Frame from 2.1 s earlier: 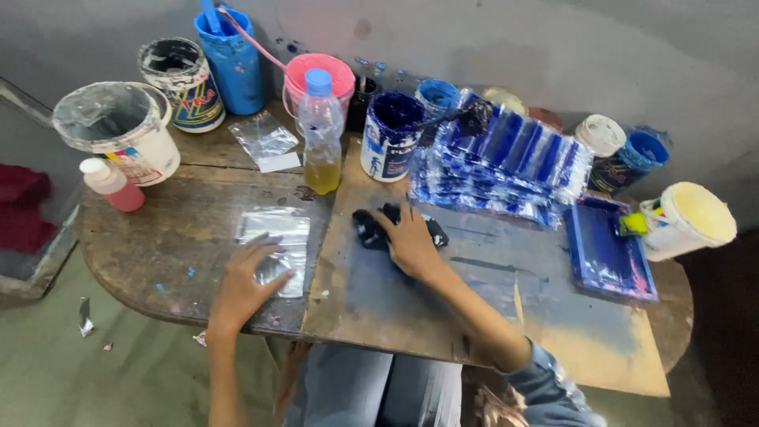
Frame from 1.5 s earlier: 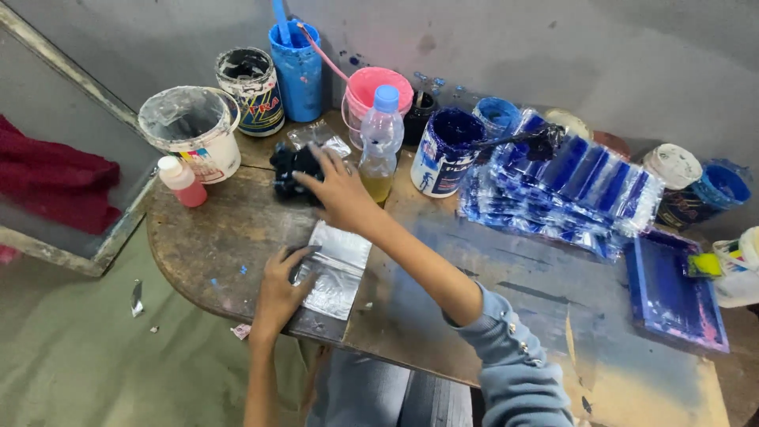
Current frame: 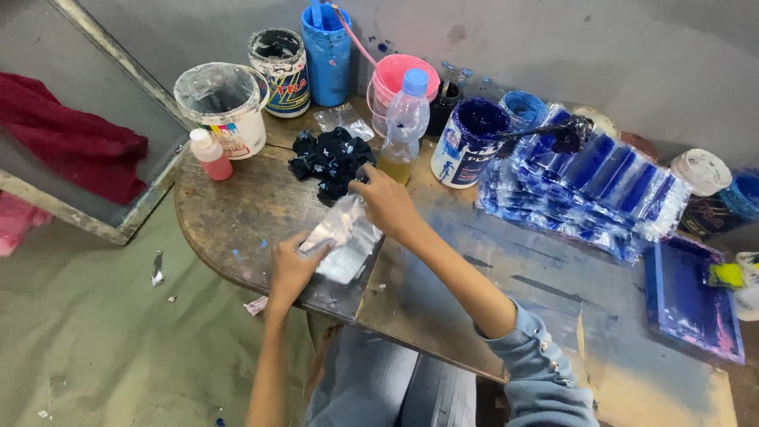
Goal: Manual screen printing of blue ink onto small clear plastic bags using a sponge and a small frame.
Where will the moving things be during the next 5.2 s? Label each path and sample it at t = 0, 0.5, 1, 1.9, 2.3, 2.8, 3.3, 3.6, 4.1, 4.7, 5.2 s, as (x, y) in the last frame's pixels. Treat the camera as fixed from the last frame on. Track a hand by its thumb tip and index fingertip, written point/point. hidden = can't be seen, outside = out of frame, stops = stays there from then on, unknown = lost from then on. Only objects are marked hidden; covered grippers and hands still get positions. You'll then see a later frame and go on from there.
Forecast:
stack of clear plastic bags: (345, 240) (336, 222) (329, 227) (341, 228) (340, 227) (337, 224) (329, 225) stops
strip of clear plastic bags: hidden hidden hidden hidden (355, 175) (504, 206) (541, 286) (544, 291) (543, 297) (552, 303) (530, 289)
left hand: (335, 241)/(322, 241) (315, 230)/(311, 227) (311, 228)/(305, 210) (353, 223)/(347, 210) (344, 216)/(337, 205) (344, 218)/(335, 190) (368, 232)/(365, 214) (453, 288)/(462, 273) (449, 284)/(450, 276) (490, 279)/(490, 256) (465, 274)/(463, 242)
right hand: (367, 205)/(350, 187) (328, 251)/(337, 227) (336, 225)/(338, 219) (357, 190)/(347, 191) (385, 161)/(368, 159) (635, 180)/(621, 173) (627, 300)/(625, 292) (624, 315)/(632, 294) (512, 315)/(502, 288) (543, 302)/(552, 277) (580, 307)/(599, 283)

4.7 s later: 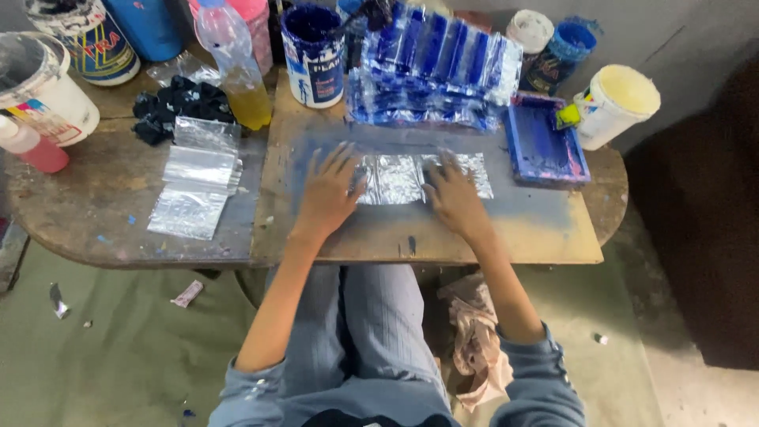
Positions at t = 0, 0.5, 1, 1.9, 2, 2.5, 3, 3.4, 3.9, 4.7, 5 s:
strip of clear plastic bags: (417, 178) (409, 183) (408, 182) (403, 142) stops
blue screen printing frame: (546, 139) (546, 139) (546, 139) (546, 139) (546, 139) (549, 148) (448, 164) (371, 162) (359, 172) (354, 174) (366, 165)
yellow sponge squeegee: (568, 115) (568, 115) (568, 115) (568, 115) (568, 115) (575, 124) (480, 127) (401, 129) (390, 139) (383, 144) (394, 133)
left hand: (366, 178)/(362, 158) (350, 185)/(343, 158) (372, 194)/(370, 167) (330, 190)/(332, 164) (328, 188)/(331, 162) (327, 188)/(330, 161) (330, 147)/(334, 116) (325, 128)/(323, 95) (320, 149)/(316, 116) (317, 151)/(313, 121) (315, 141)/(317, 111)
right hand: (419, 184)/(425, 161) (458, 181)/(470, 156) (418, 186)/(424, 161) (584, 164)/(596, 144) (582, 167)/(596, 145) (590, 175)/(606, 160) (492, 199)/(530, 193) (418, 197)/(427, 192) (405, 205)/(411, 200) (396, 208)/(406, 198) (414, 200)/(440, 180)

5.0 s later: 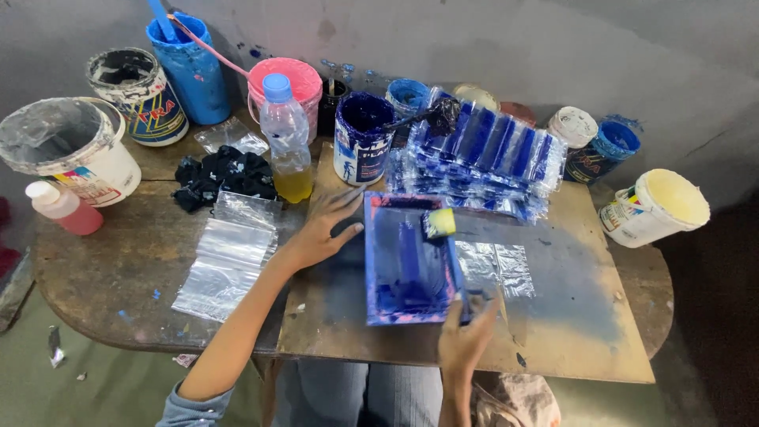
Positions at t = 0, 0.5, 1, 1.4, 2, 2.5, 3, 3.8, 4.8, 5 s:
blue screen printing frame: (413, 259) (440, 239) (390, 264) (383, 266) stops
yellow sponge squeegee: (440, 223) (474, 204) (418, 229) (412, 229) (410, 232) (411, 233) (403, 228) (380, 220) (377, 280) (380, 290)
left hand: (361, 228)/(365, 196) (361, 231)/(366, 203) (358, 222)/(352, 193) (350, 224)/(342, 194) (348, 227)/(341, 195) (353, 219)/(355, 192) (353, 218)/(358, 198) (350, 213)/(356, 201) (348, 222)/(356, 203) (350, 222)/(358, 203)
right hand: (460, 300)/(488, 280) (495, 282)/(511, 280) (437, 300)/(442, 295) (428, 300)/(428, 299) (426, 305)/(422, 296) (439, 247)/(451, 230) (405, 232)/(412, 206) (393, 222)/(386, 220) (401, 285)/(384, 278) (405, 302)/(385, 286)

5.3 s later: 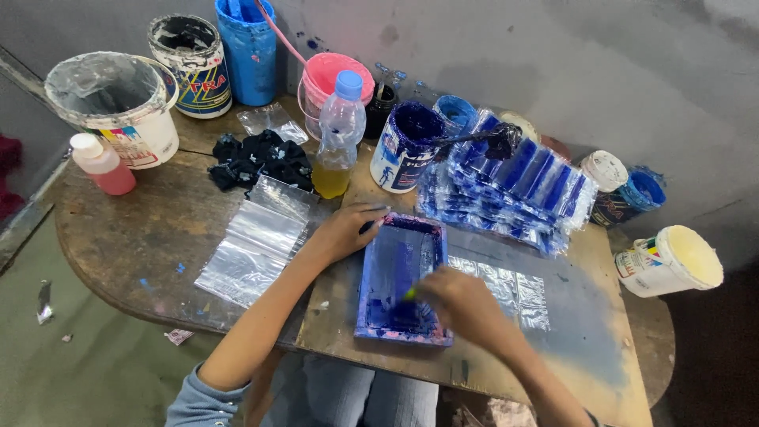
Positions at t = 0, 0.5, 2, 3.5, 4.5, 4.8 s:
yellow sponge squeegee: (410, 295) (392, 226) (405, 227) (415, 238) (411, 236) (402, 230)
right hand: (425, 298)/(414, 296) (401, 231)/(397, 231) (414, 233)/(411, 229) (424, 243)/(420, 242) (419, 240)/(415, 238) (412, 235)/(407, 233)

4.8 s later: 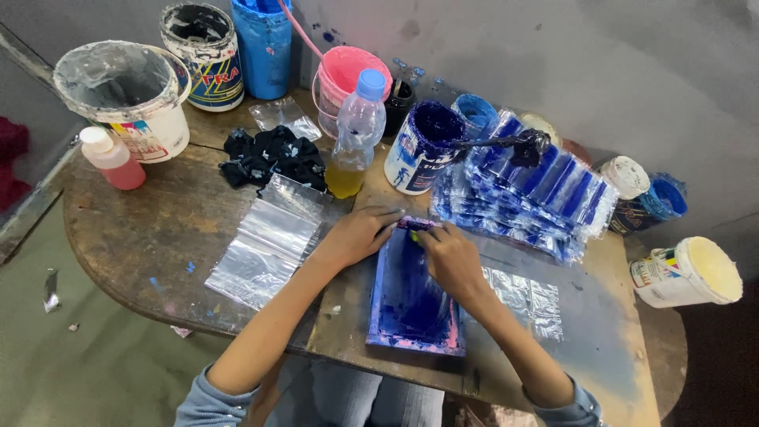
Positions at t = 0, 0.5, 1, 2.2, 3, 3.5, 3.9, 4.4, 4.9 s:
blue screen printing frame: (415, 286) (415, 284) (417, 285) (424, 289) (416, 283) (418, 281) (414, 280) (413, 278) (364, 270)
yellow sponge squeegee: (415, 235) (412, 307) (459, 253) (456, 254) (456, 254) (456, 254) (456, 254) (454, 248) (420, 237)
left hand: (397, 223)/(402, 216) (394, 224)/(405, 214) (395, 218)/(407, 201) (414, 228)/(381, 251) (395, 227)/(382, 216) (405, 223)/(381, 246) (396, 228)/(381, 214) (404, 230)/(376, 231) (344, 214)/(343, 188)
right hand: (425, 240)/(420, 238) (430, 325)/(413, 310) (464, 256)/(467, 242) (482, 248)/(471, 234) (467, 251)/(471, 234) (465, 254)/(471, 233) (466, 253)/(471, 234) (466, 253)/(472, 233) (452, 266)/(451, 251)

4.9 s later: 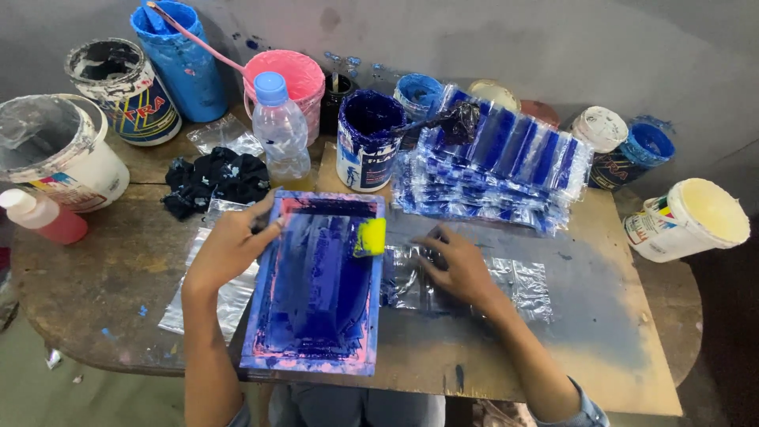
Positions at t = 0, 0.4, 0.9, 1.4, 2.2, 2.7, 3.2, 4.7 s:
blue screen printing frame: (317, 282) (324, 282) (404, 274) (408, 281) (405, 283) stops
yellow sponge squeegee: (371, 236) (378, 236) (444, 241) (443, 247) (440, 252) (440, 252) (436, 249) (399, 263)
left hand: (280, 229)/(279, 200) (294, 233)/(292, 207) (375, 218)/(348, 242) (373, 228)/(360, 216) (371, 232)/(359, 217) (374, 235)/(359, 220) (367, 211)/(369, 197) (371, 245)/(369, 220)
right hand: (415, 260)/(412, 245) (413, 257)/(407, 239) (469, 216)/(449, 212) (458, 218)/(444, 224) (451, 220)/(443, 224) (452, 218)/(445, 223) (433, 245)/(439, 221) (412, 269)/(405, 265)

